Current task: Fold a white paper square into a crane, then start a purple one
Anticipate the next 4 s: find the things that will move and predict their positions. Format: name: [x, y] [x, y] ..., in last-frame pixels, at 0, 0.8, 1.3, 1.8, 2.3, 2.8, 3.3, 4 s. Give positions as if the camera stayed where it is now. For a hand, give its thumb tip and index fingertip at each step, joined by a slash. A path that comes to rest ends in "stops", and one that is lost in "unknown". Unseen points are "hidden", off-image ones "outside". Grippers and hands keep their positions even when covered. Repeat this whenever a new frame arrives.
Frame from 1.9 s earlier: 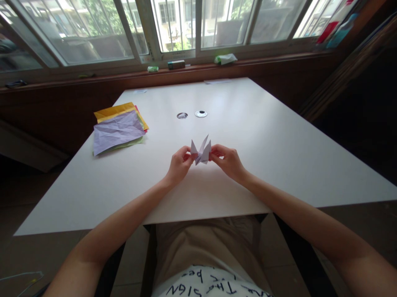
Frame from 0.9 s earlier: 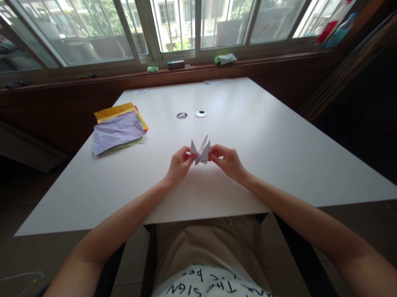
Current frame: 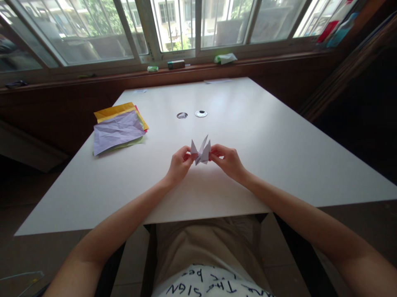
left hand: [198, 154]/[197, 155] [197, 154]/[197, 154] [197, 152]/[196, 152] [196, 151]/[196, 150] [196, 151]/[196, 150] [195, 151]/[196, 149] [194, 150]/[194, 148] [193, 148]/[192, 148]
right hand: [207, 154]/[206, 155] [208, 153]/[206, 154] [209, 151]/[207, 152] [210, 151]/[208, 151] [210, 151]/[209, 151] [211, 150]/[209, 151] [212, 149]/[210, 149] [213, 146]/[213, 146]

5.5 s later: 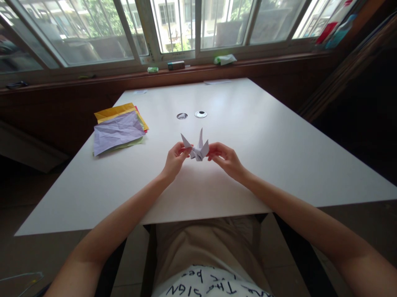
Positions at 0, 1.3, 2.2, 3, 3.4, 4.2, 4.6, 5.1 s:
left hand: [193, 149]/[193, 148] [197, 151]/[196, 150] [198, 153]/[200, 154] [196, 152]/[197, 151] [191, 147]/[191, 146] [188, 145]/[189, 143] [191, 153]/[192, 149] [192, 154]/[197, 154]
right hand: [209, 155]/[207, 152] [209, 152]/[208, 150] [210, 151]/[208, 143] [209, 151]/[210, 151] [212, 149]/[213, 149] [214, 147]/[216, 147] [210, 152]/[207, 151] [208, 158]/[205, 158]

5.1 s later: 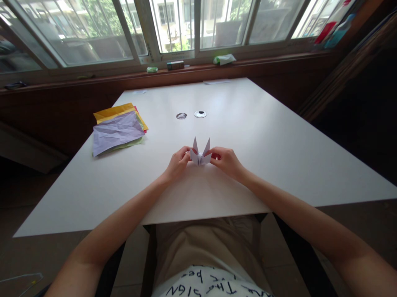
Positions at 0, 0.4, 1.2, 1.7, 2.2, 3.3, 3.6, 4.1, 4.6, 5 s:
left hand: [192, 154]/[197, 154] [194, 159]/[198, 156] [192, 159]/[196, 158] [189, 154]/[190, 157] [198, 160]/[196, 162] [197, 160]/[194, 164] [196, 161]/[194, 166] [193, 161]/[196, 161] [194, 162]/[201, 163] [200, 157]/[200, 154]
right hand: [208, 158]/[205, 158] [209, 157]/[207, 159] [210, 157]/[210, 163] [209, 158]/[212, 163] [207, 159]/[210, 163] [208, 159]/[209, 163] [209, 159]/[210, 164] [210, 155]/[211, 159] [207, 156]/[205, 157] [210, 151]/[210, 152]

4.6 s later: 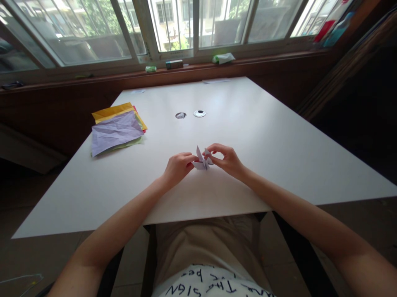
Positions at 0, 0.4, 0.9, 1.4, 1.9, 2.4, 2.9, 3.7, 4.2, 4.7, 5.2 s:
white origami paper crane: [203, 162] [205, 153] [198, 149] [199, 147] [198, 145] [197, 151] stops
left hand: [194, 161]/[200, 162] [200, 156]/[199, 154] [191, 147]/[190, 149] [188, 145]/[190, 143] [188, 144]/[189, 142] [190, 146]/[191, 145] [193, 148]/[194, 147] stops
right hand: [206, 156]/[205, 156] [209, 151]/[210, 152] [211, 148]/[215, 150] [213, 148]/[216, 149] [213, 146]/[217, 147] [210, 152]/[211, 152] [211, 154]/[203, 150] [210, 154]/[200, 149] stops

